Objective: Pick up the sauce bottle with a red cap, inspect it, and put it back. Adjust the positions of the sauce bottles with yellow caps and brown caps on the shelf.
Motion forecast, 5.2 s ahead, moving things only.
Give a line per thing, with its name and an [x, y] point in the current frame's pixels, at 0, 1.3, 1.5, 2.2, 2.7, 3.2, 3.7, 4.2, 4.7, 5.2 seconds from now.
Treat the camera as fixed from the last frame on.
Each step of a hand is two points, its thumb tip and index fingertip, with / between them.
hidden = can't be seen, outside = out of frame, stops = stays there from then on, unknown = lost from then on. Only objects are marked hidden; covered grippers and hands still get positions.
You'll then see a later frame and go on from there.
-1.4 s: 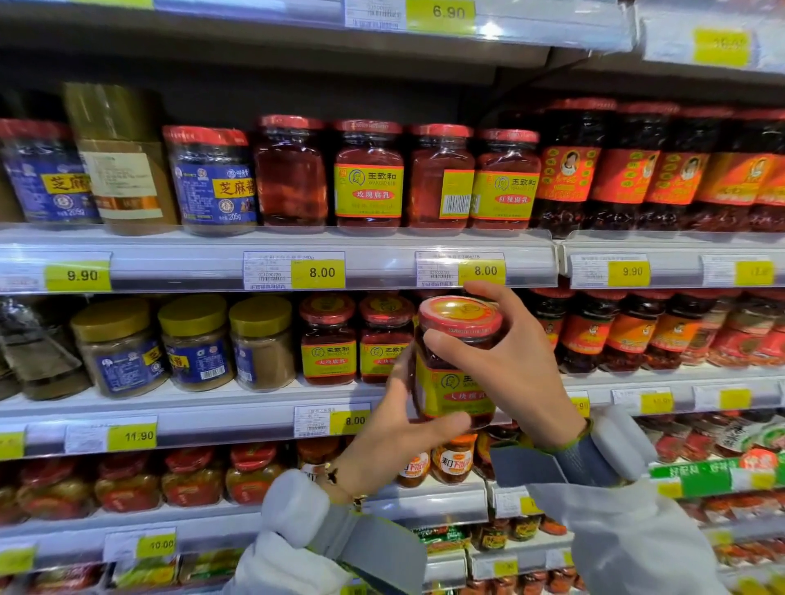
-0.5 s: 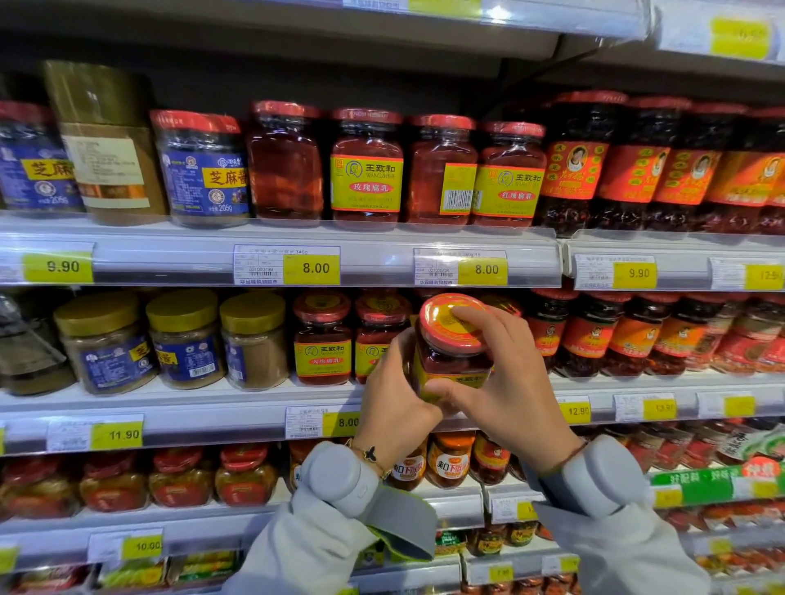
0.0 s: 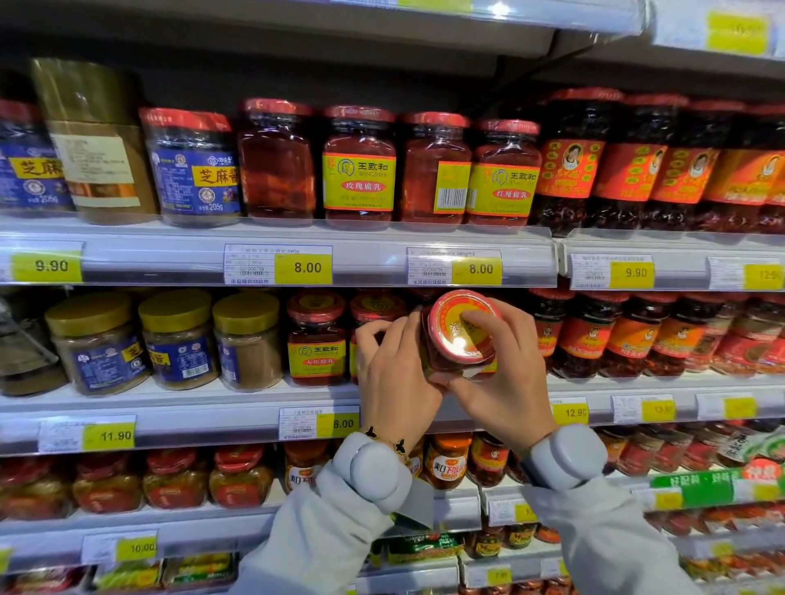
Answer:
red-capped sauce jar with yellow label: [457, 337] [436, 339] stops
left hand: [437, 368]/[421, 313] [419, 356]/[405, 314] [417, 343]/[413, 308] [374, 324]/[399, 306] [348, 343]/[371, 315] [217, 365]/[232, 335] [77, 390]/[101, 355] [142, 384]/[163, 344] [192, 377]/[204, 332] [205, 379]/[208, 333]
right hand: [435, 364]/[466, 307] [463, 334]/[452, 310] [470, 324]/[449, 307] [498, 355]/[487, 319] [440, 377]/[426, 363] [264, 380]/[252, 358] [199, 370]/[194, 337] [230, 335]/[252, 327] [228, 327]/[240, 311] [249, 328]/[241, 317]

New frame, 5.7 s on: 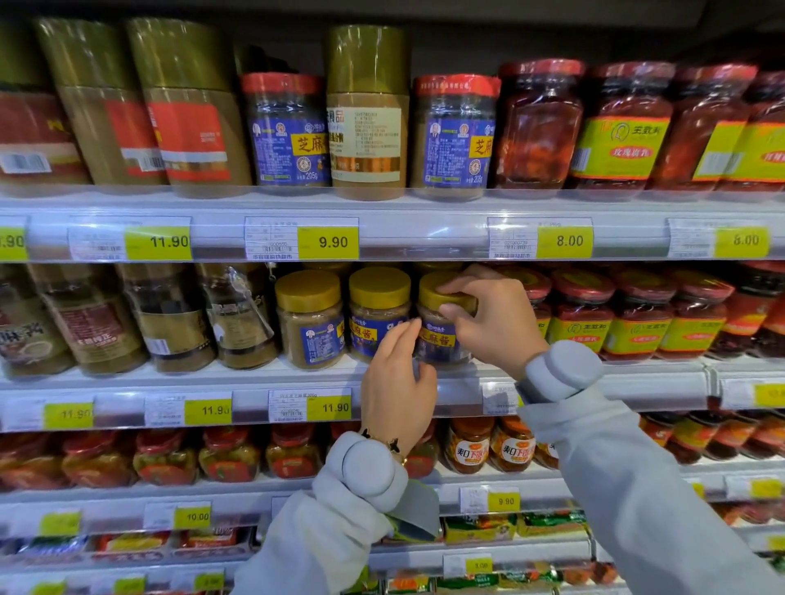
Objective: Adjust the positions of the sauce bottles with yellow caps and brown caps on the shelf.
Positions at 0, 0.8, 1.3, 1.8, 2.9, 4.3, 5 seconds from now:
left hand: [421, 359]/[416, 314] [418, 363]/[419, 316] [419, 363]/[419, 319] [416, 363]/[418, 318] [324, 343]/[344, 300] [339, 352]/[349, 308] [347, 350]/[351, 305]
right hand: [445, 305]/[441, 290] [457, 308]/[447, 296] [446, 304]/[442, 289] [450, 302]/[440, 289] [382, 297]/[379, 278] [373, 296]/[370, 288] [375, 297]/[371, 288]

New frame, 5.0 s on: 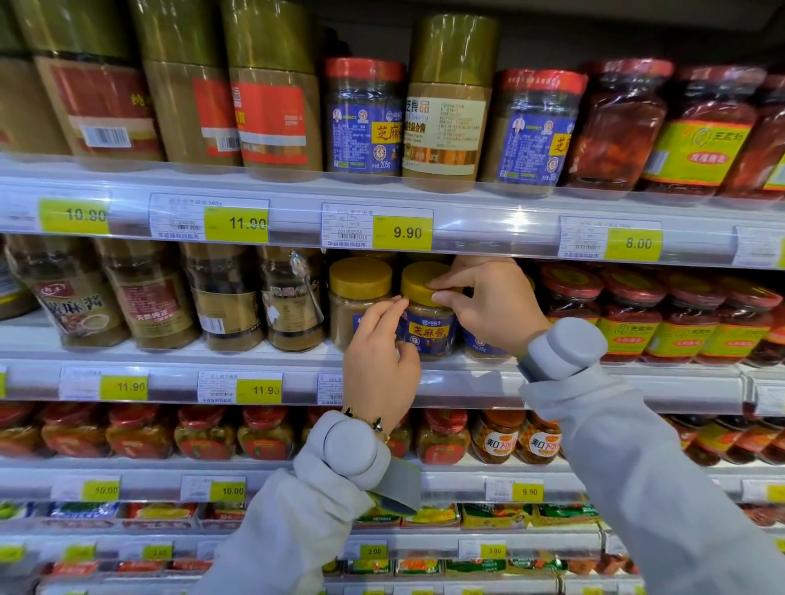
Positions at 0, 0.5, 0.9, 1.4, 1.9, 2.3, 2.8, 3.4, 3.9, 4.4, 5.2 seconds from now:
left hand: [400, 339]/[405, 295] [407, 337]/[409, 297] [396, 341]/[401, 300] [362, 341]/[352, 296] [331, 345]/[326, 300] [332, 348]/[334, 302] [338, 350]/[332, 299] [339, 357]/[334, 304] stops
right hand: [433, 289]/[427, 280] [440, 289]/[431, 283] [439, 295]/[431, 278] [414, 298]/[405, 281] [385, 283]/[370, 273] [387, 285]/[375, 283] [380, 286]/[371, 281] [388, 283]/[380, 277] [392, 288]/[384, 279] [391, 291]/[382, 282] [385, 288]/[379, 281]

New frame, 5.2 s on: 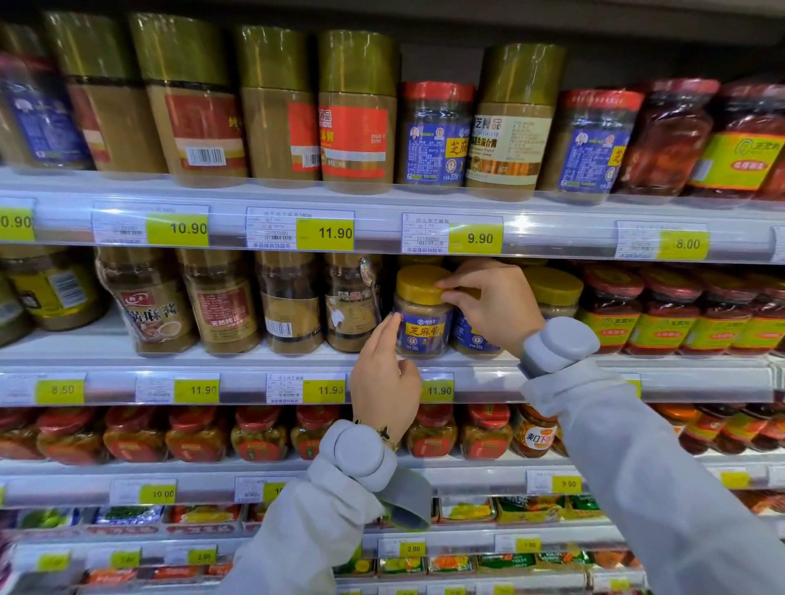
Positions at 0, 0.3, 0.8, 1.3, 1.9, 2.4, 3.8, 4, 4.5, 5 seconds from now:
left hand: [401, 354]/[396, 307] [401, 355]/[395, 308] [405, 370]/[403, 320] [382, 387]/[380, 340] [286, 359]/[296, 315] [272, 368]/[287, 323] [294, 368]/[312, 325] [288, 367]/[302, 324] [278, 370]/[289, 325] [267, 367]/[280, 322]
right hand: [445, 290]/[438, 284] [444, 290]/[438, 283] [478, 333]/[466, 326] [427, 376]/[415, 368] [357, 312]/[365, 295] [328, 319]/[379, 302] [327, 327]/[385, 294] [329, 326]/[388, 293] stops

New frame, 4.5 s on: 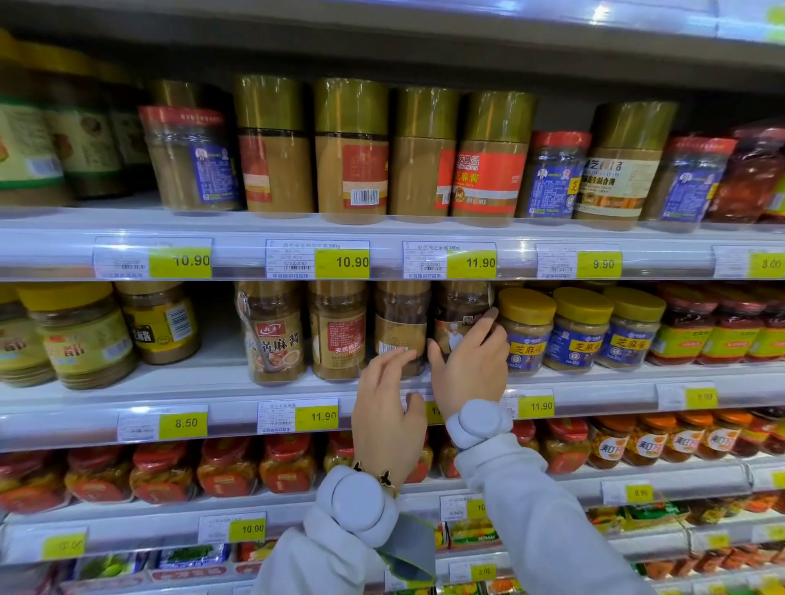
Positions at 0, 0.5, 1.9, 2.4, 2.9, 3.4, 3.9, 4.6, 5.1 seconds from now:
left hand: [408, 393]/[415, 349] [397, 390]/[407, 346] [418, 394]/[424, 356] [413, 395]/[420, 356] [430, 393]/[445, 355] [449, 386]/[438, 330] [449, 385]/[444, 336] [439, 385]/[430, 337] [438, 381]/[426, 336]
right hand: [428, 345]/[492, 314] [430, 347]/[491, 312] [433, 355]/[489, 319] [436, 352]/[485, 316] [439, 351]/[487, 318] [448, 353]/[497, 328] [454, 354]/[485, 321] [440, 347]/[481, 315] [442, 351]/[486, 313]

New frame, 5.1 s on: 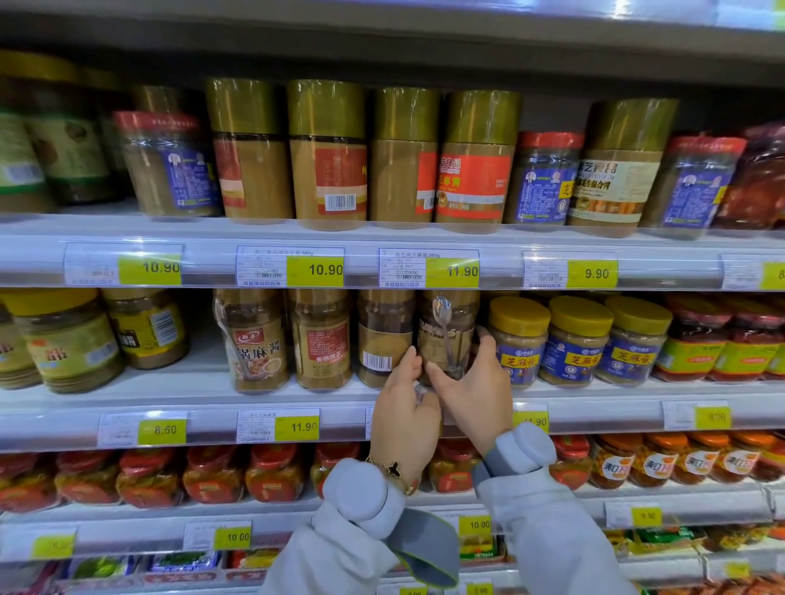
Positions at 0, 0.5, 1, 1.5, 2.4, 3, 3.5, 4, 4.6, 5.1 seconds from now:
left hand: [422, 394]/[412, 345] [427, 386]/[421, 346] [432, 382]/[420, 349] [431, 384]/[420, 348] [435, 375]/[425, 349] [430, 373]/[427, 347] [420, 385]/[416, 352] [413, 387]/[409, 354] stops
right hand: [429, 362]/[477, 323] [429, 364]/[478, 325] [429, 368]/[478, 325] [430, 366]/[480, 321] [420, 362]/[473, 333] [423, 356]/[475, 327] [426, 358]/[477, 333] [419, 349]/[481, 331] [418, 353]/[480, 325] [421, 359]/[478, 330]

